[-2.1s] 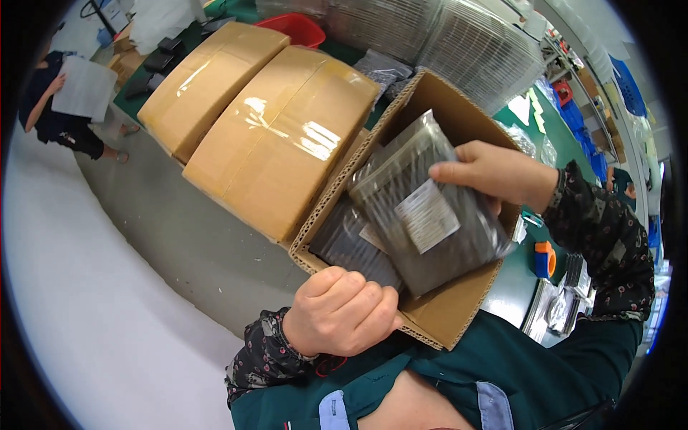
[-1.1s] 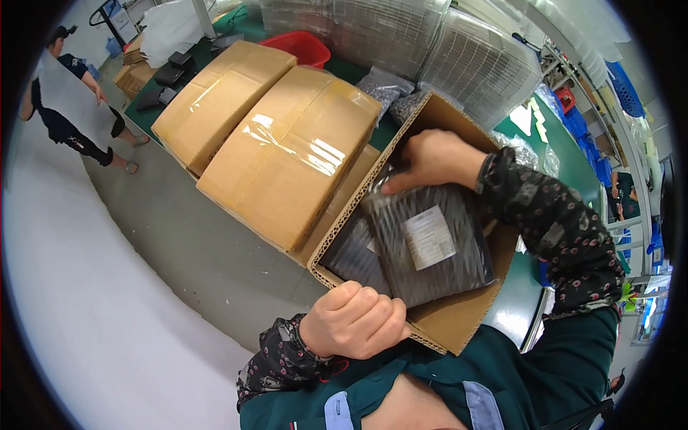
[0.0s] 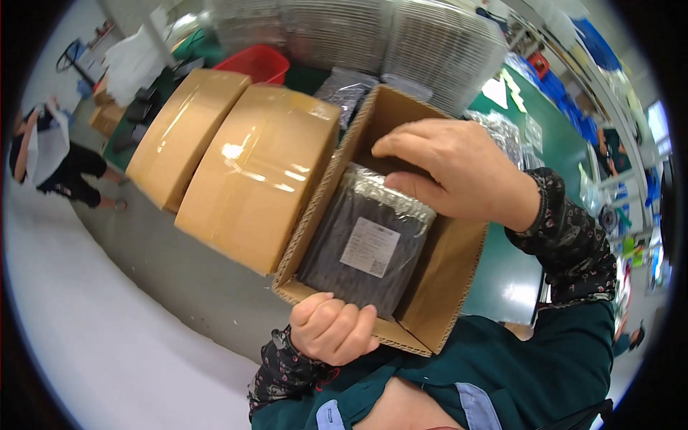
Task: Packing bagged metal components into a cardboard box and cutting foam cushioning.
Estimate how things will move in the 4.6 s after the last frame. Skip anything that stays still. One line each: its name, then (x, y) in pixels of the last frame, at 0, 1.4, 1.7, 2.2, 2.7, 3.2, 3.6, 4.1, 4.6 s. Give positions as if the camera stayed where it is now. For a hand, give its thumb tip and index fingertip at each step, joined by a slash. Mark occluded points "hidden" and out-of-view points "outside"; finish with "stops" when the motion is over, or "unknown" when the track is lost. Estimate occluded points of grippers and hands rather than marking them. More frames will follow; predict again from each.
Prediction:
white foam sheet: hidden hidden (465, 289) (465, 289) (465, 289) (450, 276) (474, 305) (480, 324) (475, 318)
left hand: (383, 341)/(372, 312) (553, 236)/(548, 159) (584, 403)/(597, 386) (459, 358)/(460, 352) (429, 297)/(427, 288) (436, 274)/(427, 268) (459, 300)/(457, 296) (462, 319)/(467, 313) (465, 309)/(467, 302)
right hand: (398, 171)/(396, 145) (571, 359)/(581, 351) outside/(579, 417) (453, 401)/(453, 399) (430, 357)/(430, 356) (441, 361)/(444, 361) (461, 339)/(474, 335) (470, 329)/(475, 323) (469, 332)/(472, 323)

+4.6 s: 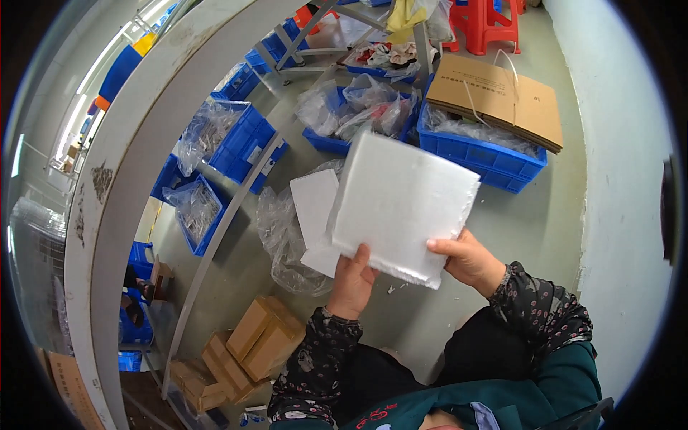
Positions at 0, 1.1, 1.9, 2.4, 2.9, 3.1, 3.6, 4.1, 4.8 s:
white foam sheet: (405, 209) (408, 185) (408, 184) (449, 189) (644, 245) hidden (85, 328) (95, 337) (88, 328)
teal utility knife: (102, 146) (102, 146) (102, 146) (102, 146) (102, 146) (102, 146) (102, 146) (102, 146) (115, 138)
left hand: (363, 244)/(361, 227) (367, 246)/(359, 231) (354, 232)/(346, 215) (412, 222)/(397, 203) (512, 356)/(477, 275) (66, 382)/(67, 259) (97, 314)/(108, 301) (112, 329)/(123, 318) (108, 324)/(121, 327)
right hand: (430, 241)/(421, 215) (464, 196)/(459, 180) (462, 198)/(457, 181) (489, 218)/(477, 205) (590, 311)/(584, 310) (616, 243)/(617, 249) (98, 83)/(101, 77) (119, 141)/(113, 145) (126, 131)/(123, 129)

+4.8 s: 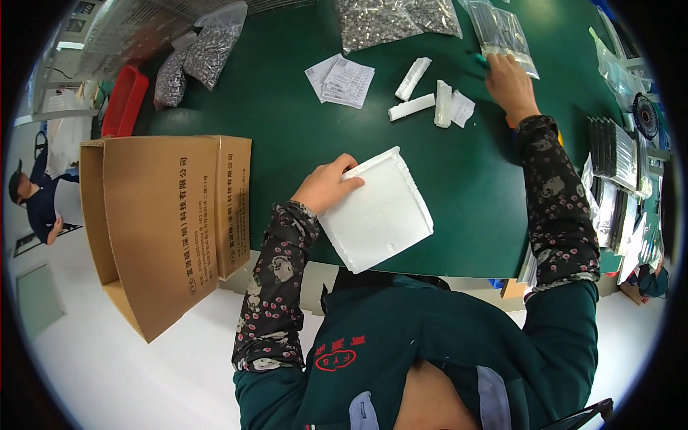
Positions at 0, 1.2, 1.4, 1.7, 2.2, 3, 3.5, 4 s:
white foam sheet: (375, 210) (379, 205) (379, 204) (379, 205) (381, 204) (378, 203) (380, 198) (381, 193)
teal utility knife: (484, 60) (417, 173) (412, 170) (408, 167) (411, 168) (407, 170) (408, 205) (411, 254)
left hand: (360, 182)/(351, 170) (395, 167)/(383, 150) (396, 165)/(382, 151) (396, 165)/(382, 151) (397, 160)/(385, 150) (396, 157)/(383, 148) (393, 151)/(379, 142) (390, 144)/(376, 134)
right hand: (491, 73)/(492, 65) (420, 210)/(432, 172) (421, 213)/(425, 167) (419, 213)/(419, 166) (418, 209)/(423, 167) (415, 219)/(419, 174) (414, 251)/(421, 207) (409, 293)/(421, 257)

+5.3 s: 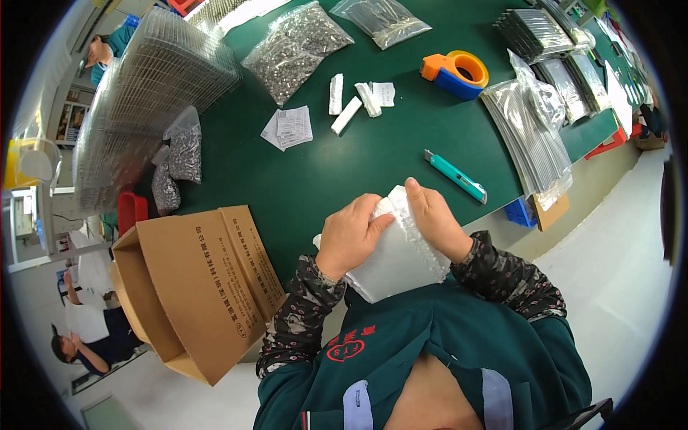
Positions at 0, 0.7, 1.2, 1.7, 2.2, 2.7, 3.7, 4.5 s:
white foam sheet: (389, 249) (326, 242) (347, 193) (348, 189) (346, 207) (352, 192) stops
teal utility knife: (456, 176) (456, 176) (456, 176) (431, 181) (424, 187) (403, 194) (329, 180) (334, 191)
long white foam strip: hidden (425, 148) (423, 128) stops
left hand: (392, 216)/(377, 205) (272, 218)/(277, 217) (305, 210)/(299, 213) (315, 207)/(296, 202) (313, 193)/(300, 173) (319, 201)/(304, 197) (339, 190)/(321, 177) (338, 189)/(320, 178)
right hand: (406, 184)/(407, 203) (441, 102)/(426, 119) (447, 174)/(456, 150) (448, 197)/(445, 197) (433, 207)/(434, 203) (420, 212)/(417, 200) (372, 198)/(344, 169) (381, 214)/(353, 180)

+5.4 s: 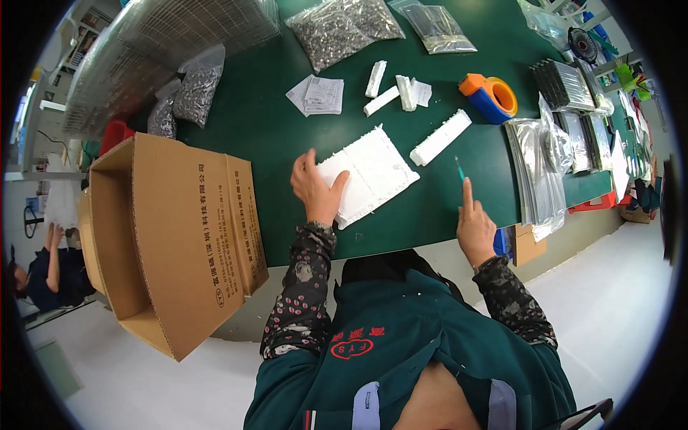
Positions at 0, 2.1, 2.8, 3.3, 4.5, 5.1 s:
white foam sheet: (365, 176) (439, 166) (393, 172) (375, 179) (407, 193) (434, 188)
teal utility knife: (461, 174) hidden (487, 186) stops
small white foam rectangle: hidden (336, 185) (407, 220) (387, 213) (340, 180) (340, 180)
left hand: (343, 174)/(312, 155) (322, 175)/(320, 161) (402, 192)/(379, 161) (367, 178)/(342, 164) (380, 176)/(378, 163) (414, 184)/(404, 156)
right hand: (459, 215)/(467, 183) (448, 157)/(434, 150) (403, 187)/(412, 149) (391, 188)/(403, 166) (419, 188)/(413, 167) (458, 193)/(461, 179)

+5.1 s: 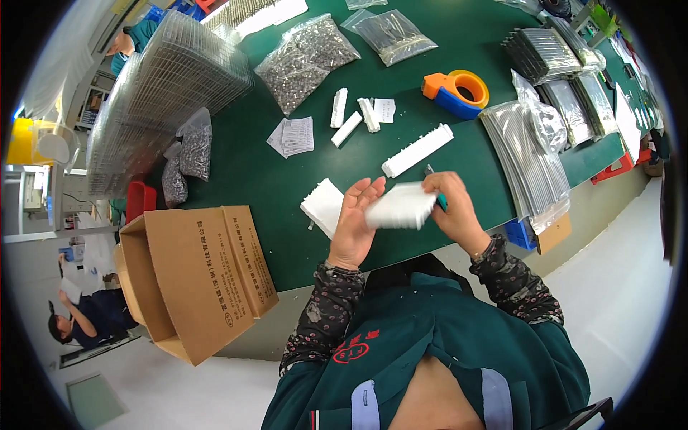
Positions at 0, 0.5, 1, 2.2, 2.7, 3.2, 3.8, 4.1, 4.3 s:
white foam sheet: (401, 205) (381, 201) (395, 217) (393, 215) (396, 212) (398, 210) (398, 224) (422, 246) (427, 263)
teal utility knife: (441, 199) (438, 192) (453, 190) (389, 206) (415, 245) (432, 268) (488, 246) stops
left hand: (374, 208)/(367, 181) (378, 211)/(369, 194) (395, 224)/(373, 216) (403, 219)/(377, 185) (397, 211)/(375, 182) (396, 210)/(374, 181) (397, 223)/(366, 198) (427, 245)/(407, 222) (434, 266)/(414, 239)
right hand: (431, 204)/(429, 191) (445, 202)/(448, 179) (463, 218)/(468, 208) (426, 236)/(410, 200) (438, 264)/(426, 230) (451, 288)/(439, 256) (455, 221)/(457, 196) (419, 216)/(422, 217) (429, 227)/(421, 236)

